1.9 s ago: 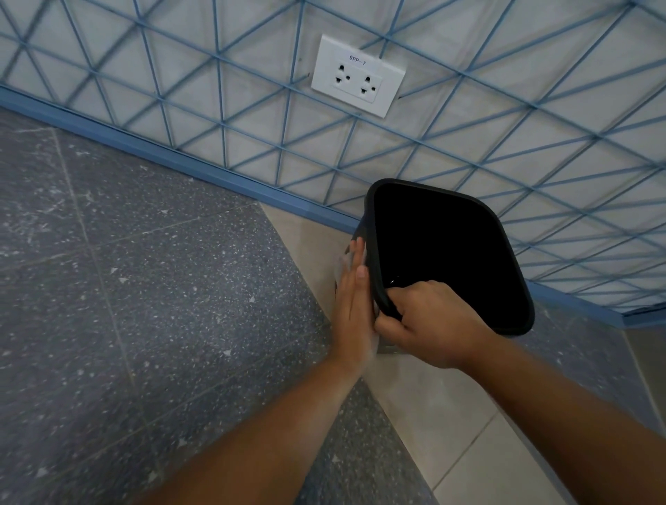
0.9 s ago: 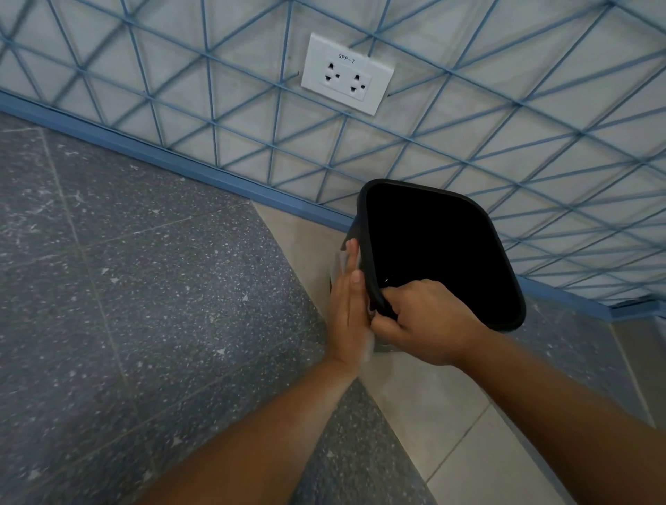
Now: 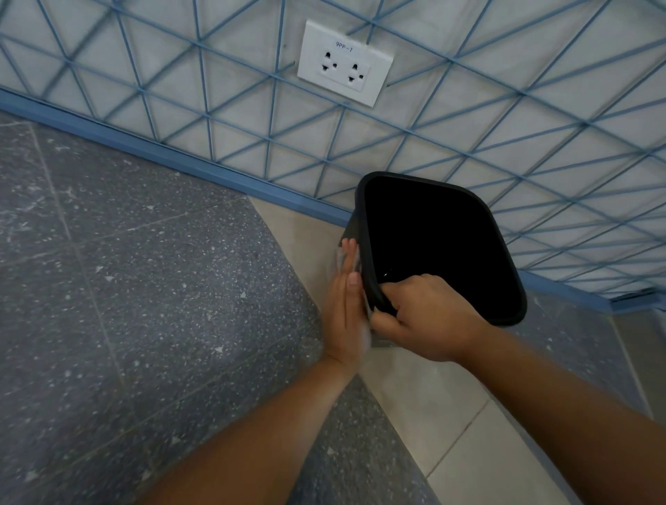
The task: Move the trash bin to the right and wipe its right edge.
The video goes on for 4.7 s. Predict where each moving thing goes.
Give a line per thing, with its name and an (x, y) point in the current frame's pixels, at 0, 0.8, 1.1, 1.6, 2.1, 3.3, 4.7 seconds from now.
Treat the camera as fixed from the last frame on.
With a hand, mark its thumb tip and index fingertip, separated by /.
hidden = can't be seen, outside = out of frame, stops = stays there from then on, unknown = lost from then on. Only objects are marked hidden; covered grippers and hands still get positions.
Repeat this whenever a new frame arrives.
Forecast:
black plastic trash bin: (430, 255) (421, 252) (412, 252) (418, 245) (417, 245) (421, 244) (426, 248)
thin white wipe: (340, 259) (312, 309) (347, 321) (327, 310) (326, 308) (339, 295) hidden
left hand: (355, 270)/(352, 240) (294, 298)/(291, 280) (330, 300)/(322, 285) (347, 289)/(338, 274) (340, 280)/(334, 272) (356, 290)/(349, 270) (346, 309)/(343, 294)
right hand: (368, 307)/(394, 320) (390, 321)/(406, 323) (350, 291)/(366, 279) (372, 274)/(380, 281) (369, 275)/(380, 288) (374, 273)/(388, 292) (380, 276)/(392, 292)

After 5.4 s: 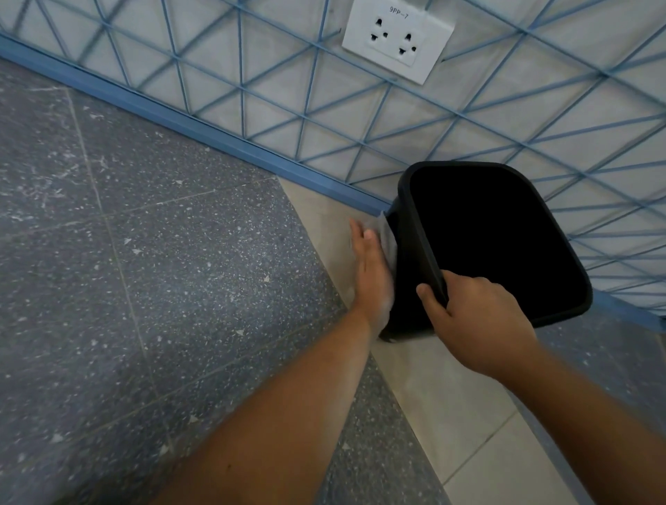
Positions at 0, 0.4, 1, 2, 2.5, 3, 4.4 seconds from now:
left hand: (372, 222)/(351, 216) (378, 228)/(367, 233) (395, 228)/(398, 223) (387, 241)/(387, 243) (379, 238)/(396, 234) (372, 235)/(389, 226) (371, 233)/(392, 228)

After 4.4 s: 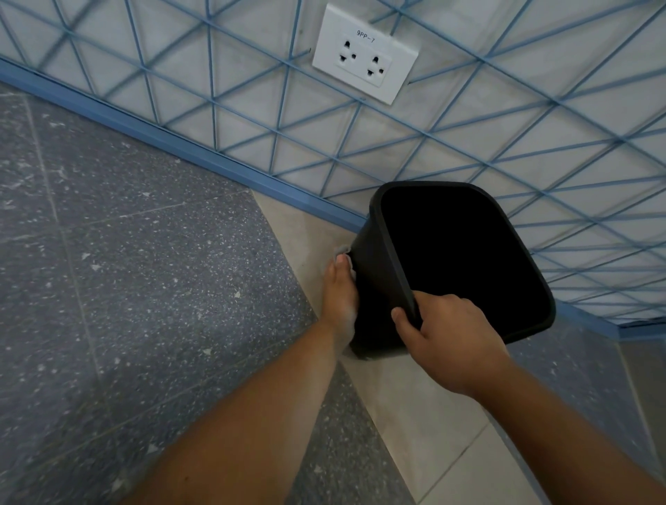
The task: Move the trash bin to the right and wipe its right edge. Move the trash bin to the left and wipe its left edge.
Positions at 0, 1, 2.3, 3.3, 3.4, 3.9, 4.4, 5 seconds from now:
black plastic trash bin: (445, 268) (444, 265) (437, 262) (435, 252) (433, 248) (431, 255) (438, 270) (471, 300)
thin white wipe: (347, 259) (349, 252) (347, 262) (333, 254) (344, 229) (337, 285) (333, 242) (319, 242)
left hand: (342, 249)/(363, 244) (347, 248)/(364, 235) (337, 243)/(351, 244) (344, 243)/(343, 249) (345, 223)/(348, 219) (331, 282)/(334, 283) (323, 235)/(324, 250) (319, 232)/(319, 247)
right hand: (390, 304)/(407, 326) (389, 302)/(408, 326) (376, 304)/(404, 328) (382, 278)/(413, 313) (380, 275)/(411, 311) (377, 268)/(404, 309) (484, 327)/(471, 301) (454, 324)/(474, 325)

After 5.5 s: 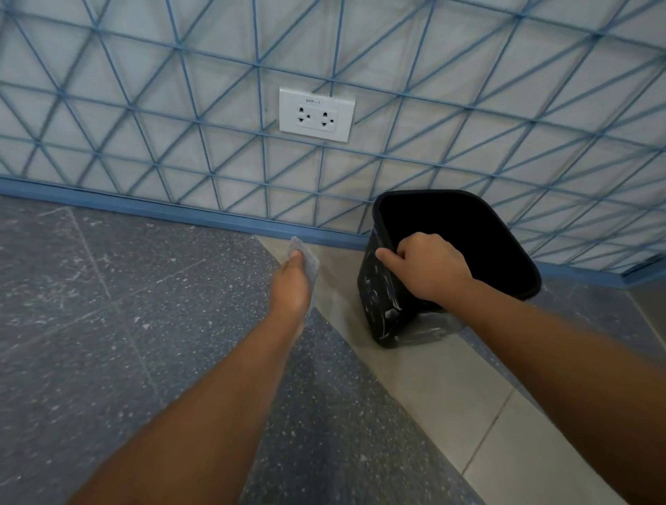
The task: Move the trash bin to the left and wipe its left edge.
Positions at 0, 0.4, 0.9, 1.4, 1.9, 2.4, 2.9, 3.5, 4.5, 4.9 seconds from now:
black plastic trash bin: (442, 260) (418, 250) (424, 259) stops
thin white wipe: (306, 262) (308, 266) (348, 270) (362, 245) (351, 249) (351, 259) (346, 251) (339, 245) (340, 249) (344, 251)
left hand: (298, 250)/(306, 261) (295, 250)/(312, 254) (335, 259)/(357, 260) (351, 220)/(346, 214) (362, 252)/(347, 232) (366, 258)/(363, 239) (353, 250)/(351, 238) (348, 241)/(346, 225) (349, 253)/(346, 232) (351, 247)/(352, 232)
right hand: (376, 245)/(402, 267) (378, 253)/(386, 265) (397, 301)/(423, 322) (389, 302)/(409, 312) (380, 301)/(400, 310) (371, 293)/(391, 302) (367, 291)/(388, 298) (363, 294)/(381, 303) (365, 297)/(382, 306) (366, 300)/(386, 308)

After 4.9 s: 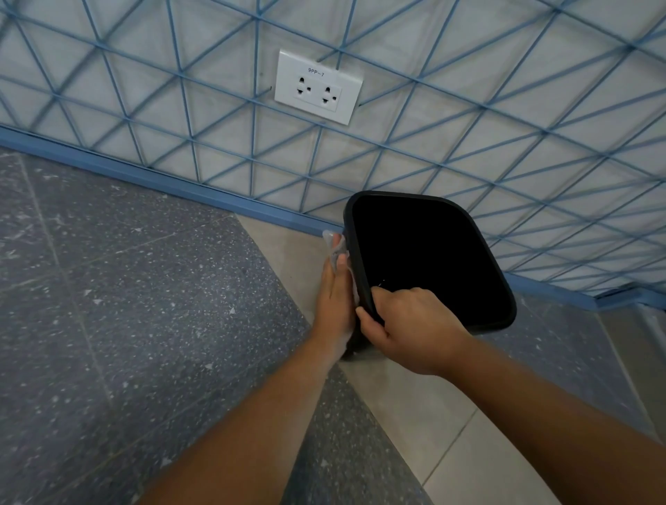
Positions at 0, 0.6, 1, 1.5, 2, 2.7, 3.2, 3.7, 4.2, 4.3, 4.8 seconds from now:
black plastic trash bin: (420, 268) (417, 267) (414, 266) (411, 267) (411, 267) (411, 267) (414, 265) (412, 264) stops
thin white wipe: (335, 247) (332, 249) (327, 248) (326, 250) (324, 236) (326, 245) (327, 234) (324, 243) (323, 231) (323, 240) (325, 235)
left hand: (344, 244)/(347, 227) (338, 251)/(339, 237) (335, 242)/(339, 238) (336, 257)/(335, 239) (329, 238)/(329, 224) (335, 254)/(338, 239) (334, 242)/(337, 227) (331, 249)/(333, 235) (335, 246)/(339, 232) stops

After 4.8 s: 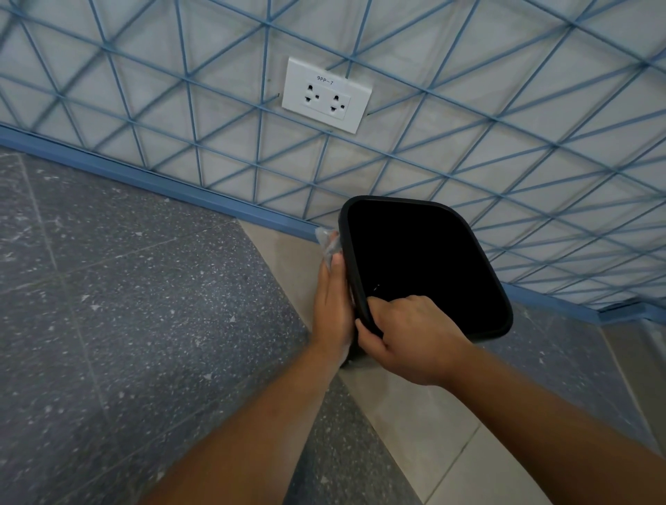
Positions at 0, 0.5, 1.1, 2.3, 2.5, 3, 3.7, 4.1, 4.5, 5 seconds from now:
black plastic trash bin: (417, 274) (417, 273) (409, 269) (395, 267) stops
thin white wipe: (329, 244) (329, 235) (324, 269) (323, 305) (323, 307) (331, 304) (328, 302) (323, 305) (322, 308) (329, 298)
left hand: (337, 257)/(344, 243) (338, 245)/(344, 236) (318, 262)/(325, 252) (326, 296)/(332, 305) (326, 293)/(334, 304) (330, 302)/(338, 303) (330, 293)/(341, 296) (329, 294)/(337, 304) (337, 294)/(351, 298) (328, 288)/(346, 300)

